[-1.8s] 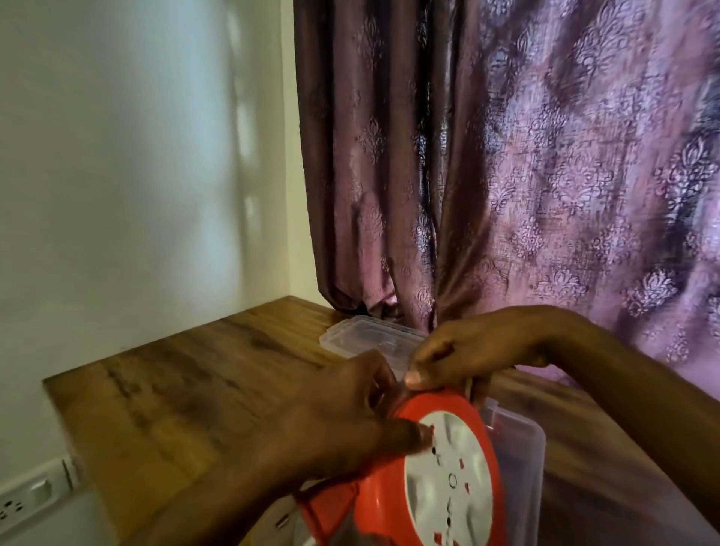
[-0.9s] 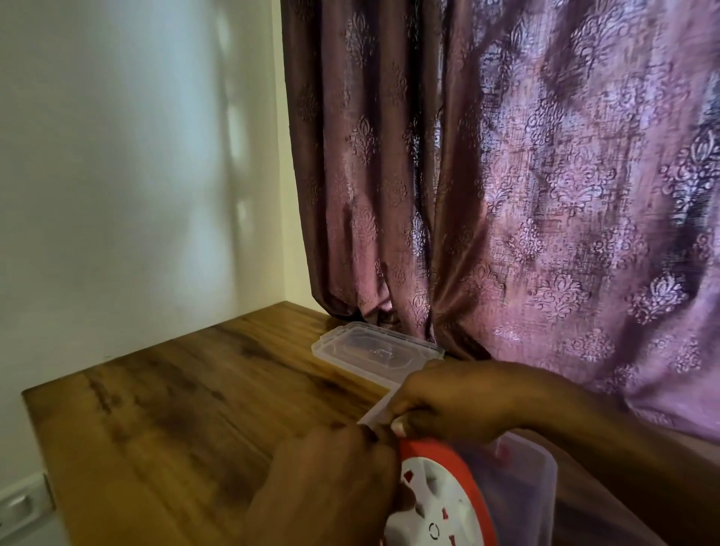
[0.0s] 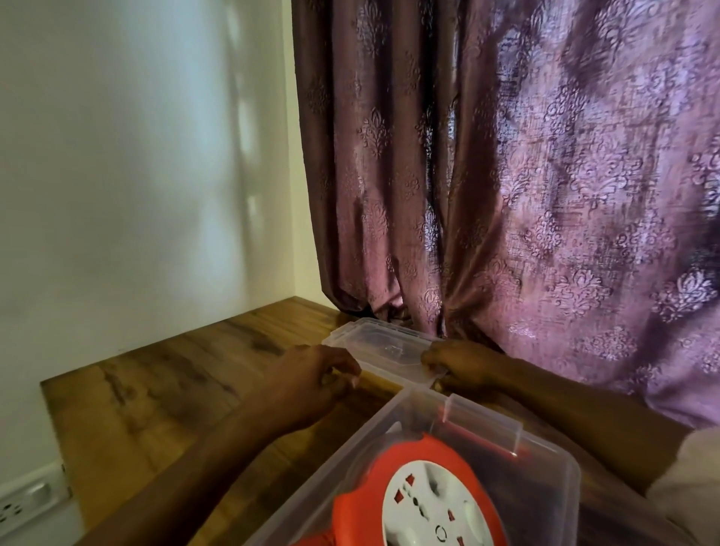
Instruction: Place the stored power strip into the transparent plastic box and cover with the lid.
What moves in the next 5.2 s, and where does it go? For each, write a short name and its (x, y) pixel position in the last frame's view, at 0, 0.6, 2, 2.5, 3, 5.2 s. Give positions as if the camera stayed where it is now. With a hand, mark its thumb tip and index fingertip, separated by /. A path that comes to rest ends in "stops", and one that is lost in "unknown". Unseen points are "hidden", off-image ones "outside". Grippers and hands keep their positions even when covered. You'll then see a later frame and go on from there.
red and white round power strip reel: (422, 512) (422, 512) (422, 512) (416, 483) (409, 404) (425, 388)
transparent plastic lid: (385, 350) (415, 318) outside (416, 485) (409, 388) (416, 365)
transparent plastic box with red handles: (433, 495) (433, 495) (433, 495) (412, 534) (406, 449) (424, 423)
left hand: (357, 373)/(364, 367) (380, 317)/(333, 261) (345, 432)/(327, 438) (358, 393)/(348, 387) (356, 330)/(347, 333) (360, 317)/(349, 333)
right hand: (439, 381)/(435, 376) (423, 269)/(419, 272) (421, 396)/(438, 400) (430, 368)/(442, 380) (440, 331)/(453, 334) (480, 333)/(485, 329)

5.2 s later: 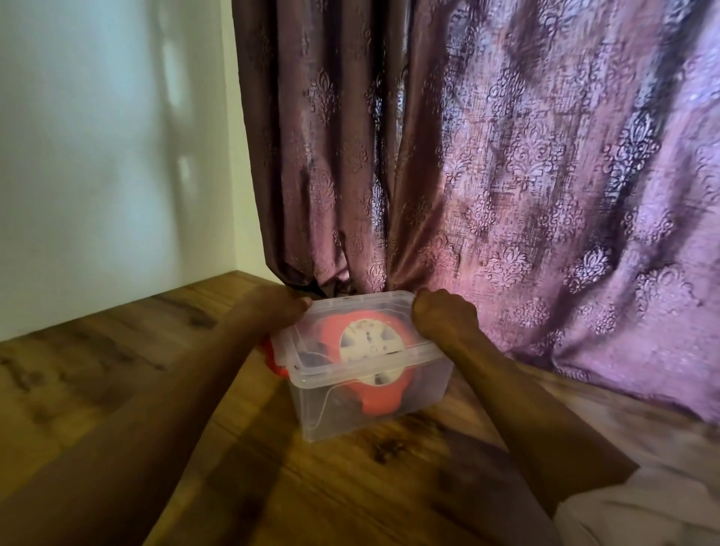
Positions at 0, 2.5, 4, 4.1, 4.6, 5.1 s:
red and white round power strip reel: (369, 357) (371, 347) (355, 330) (332, 313) (319, 294) (318, 283)
transparent plastic lid: (360, 334) (364, 337) (345, 305) (332, 291) (316, 277) (319, 273)
transparent plastic box with red handles: (367, 388) (368, 383) (349, 351) (332, 333) (318, 314) (318, 303)
left hand: (306, 289)/(295, 305) (300, 293)/(294, 316) (333, 329)/(336, 313) (303, 307)/(303, 292) (286, 286)/(283, 266) (288, 274)/(289, 260)
right hand: (421, 304)/(425, 300) (412, 297)/(416, 293) (394, 299)/(406, 296) (369, 297)/(385, 290) (361, 280)/(374, 261) (351, 273)/(360, 264)

